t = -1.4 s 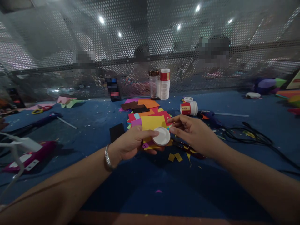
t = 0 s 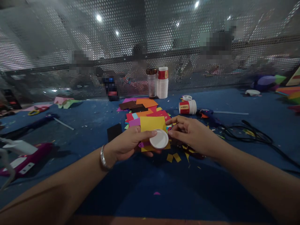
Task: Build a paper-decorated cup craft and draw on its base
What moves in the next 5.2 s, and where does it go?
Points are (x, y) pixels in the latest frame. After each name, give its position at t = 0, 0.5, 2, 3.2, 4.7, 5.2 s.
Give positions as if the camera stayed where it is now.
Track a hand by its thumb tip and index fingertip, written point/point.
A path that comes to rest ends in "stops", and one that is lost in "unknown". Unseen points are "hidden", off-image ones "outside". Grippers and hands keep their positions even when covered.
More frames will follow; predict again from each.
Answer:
white round paper cup base: (159, 139) (159, 139) (161, 140) (161, 130) (152, 125) (151, 125)
yellow paper square: (154, 131) (153, 131) (154, 131) (157, 122) (151, 118) (151, 117)
blue hot glue gun: (206, 114) (206, 114) (206, 114) (206, 114) (209, 113) (217, 105)
purple paper strip with black band: (141, 145) (141, 146) (149, 145) (150, 132) hidden hidden
left hand: (160, 134)/(164, 138) (161, 133)/(164, 138) (162, 134)/(164, 135) (166, 137)/(163, 125) (154, 131)/(154, 125) (153, 131)/(154, 124)
right hand: (167, 133)/(165, 127) (168, 135)/(165, 125) (158, 135)/(163, 124) (163, 130)/(166, 120) (206, 114)/(214, 122) (216, 105)/(222, 113)

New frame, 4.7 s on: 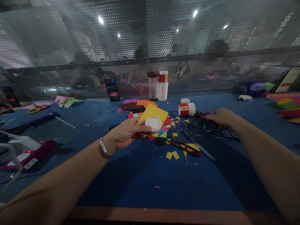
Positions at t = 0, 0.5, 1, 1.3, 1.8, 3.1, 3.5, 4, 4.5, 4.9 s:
blue hot glue gun: (205, 115) (212, 108) (228, 94) (199, 94) (185, 103) stops
right hand: (203, 116)/(210, 123) (212, 107)/(217, 116) (223, 99)/(240, 93) (200, 105)/(208, 94) (189, 115)/(192, 102) (188, 115)/(190, 104) stops

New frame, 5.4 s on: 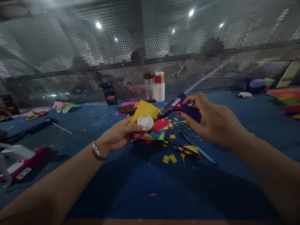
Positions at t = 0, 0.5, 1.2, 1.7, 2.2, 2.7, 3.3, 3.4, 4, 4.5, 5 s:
white round paper cup base: (145, 123) (145, 123) (145, 122) (143, 119) (148, 131) (144, 160) stops
yellow paper square: (145, 114) (145, 114) (145, 114) (143, 112) (151, 125) (153, 156) stops
blue hot glue gun: (179, 104) (179, 104) (178, 105) (183, 100) (183, 99) (178, 105) (169, 125) (169, 127) (167, 131) stops
purple paper strip with black band: hidden hidden (135, 139) (137, 136) (156, 143) (143, 179) stops
left hand: (147, 128)/(148, 123) (147, 128)/(148, 123) (148, 128)/(147, 121) (144, 124)/(144, 119) (146, 137)/(148, 131) (140, 157)/(151, 138) (149, 173)/(147, 153) (148, 173)/(146, 154) (145, 169)/(145, 154) stops
right hand: (184, 116)/(185, 105) (185, 116)/(185, 105) (184, 118)/(185, 107) (186, 112)/(190, 102) (185, 109)/(192, 100) (181, 113)/(186, 103) (176, 132)/(174, 121) (175, 134)/(173, 122) (174, 138)/(172, 127) (174, 138)/(171, 128) (172, 137)/(170, 128)

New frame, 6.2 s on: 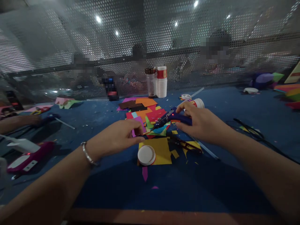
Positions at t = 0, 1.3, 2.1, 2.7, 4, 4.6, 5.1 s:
white round paper cup base: (146, 155) (145, 146) (144, 148) (144, 149) (146, 150) (147, 152) (148, 158)
yellow paper square: (156, 151) (144, 139) (144, 141) (142, 141) (143, 144) (145, 146) (146, 150)
blue hot glue gun: (172, 117) (177, 108) (178, 112) (187, 108) (187, 115) (193, 112) (191, 113)
purple paper strip with black band: (145, 172) (149, 164) (151, 166) (151, 166) (152, 168) (153, 171) (153, 178)
left hand: (146, 140)/(142, 138) (143, 132)/(144, 125) (147, 165)/(149, 142) (142, 159)/(146, 132) (142, 137)/(136, 136) (142, 138)/(137, 138) (144, 141)/(140, 139)
right hand: (177, 122)/(177, 114) (180, 116)/(183, 107) (179, 119)/(183, 109) (186, 112)/(192, 107) (189, 115)/(197, 114) (195, 110)/(203, 111) (191, 115)/(201, 114)

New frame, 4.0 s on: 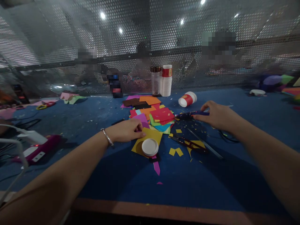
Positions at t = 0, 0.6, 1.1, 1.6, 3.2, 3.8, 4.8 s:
white round paper cup base: (150, 147) (151, 149) (152, 154) (152, 155) hidden (158, 128) (154, 122)
yellow paper square: (147, 141) (149, 143) (150, 147) (151, 148) hidden (154, 124) (153, 118)
blue hot glue gun: (192, 114) (198, 112) (195, 113) stops
purple paper strip with black band: (156, 164) (156, 167) (156, 174) (156, 175) hidden (165, 158) (167, 160)
left hand: (146, 134)/(140, 133) (146, 135)/(141, 135) (148, 138)/(144, 136) (152, 141)/(146, 136) unknown
right hand: (194, 115)/(202, 113) (200, 109)/(207, 111) (196, 114)/(205, 113) (197, 114)/(198, 115) (178, 122)/(181, 125) (174, 126)/(175, 130) (166, 166)/(162, 161)

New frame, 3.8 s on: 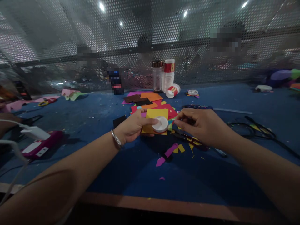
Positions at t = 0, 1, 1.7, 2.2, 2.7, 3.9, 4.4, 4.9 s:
white round paper cup base: (160, 124) (156, 118) (157, 120) (157, 120) (153, 134) stops
yellow paper square: (156, 120) (155, 115) (156, 114) (154, 116) (151, 128) stops
purple paper strip with black band: (167, 154) (169, 156) (166, 158) (165, 158) (166, 159) (172, 127) (164, 113) (167, 114)
left hand: (162, 122)/(153, 110) (153, 114)/(155, 112) (154, 114)/(153, 113) (154, 116)/(152, 112) (148, 123)/(147, 117) (165, 135)/(159, 127) (165, 124)/(159, 117) (146, 107)/(141, 100)
right hand: (176, 122)/(178, 126) (168, 162)/(164, 157) (170, 162)/(165, 157) (170, 162)/(165, 157) (166, 161)/(167, 157) (183, 111)/(184, 110) (171, 122)/(174, 126) (170, 126)/(174, 129)

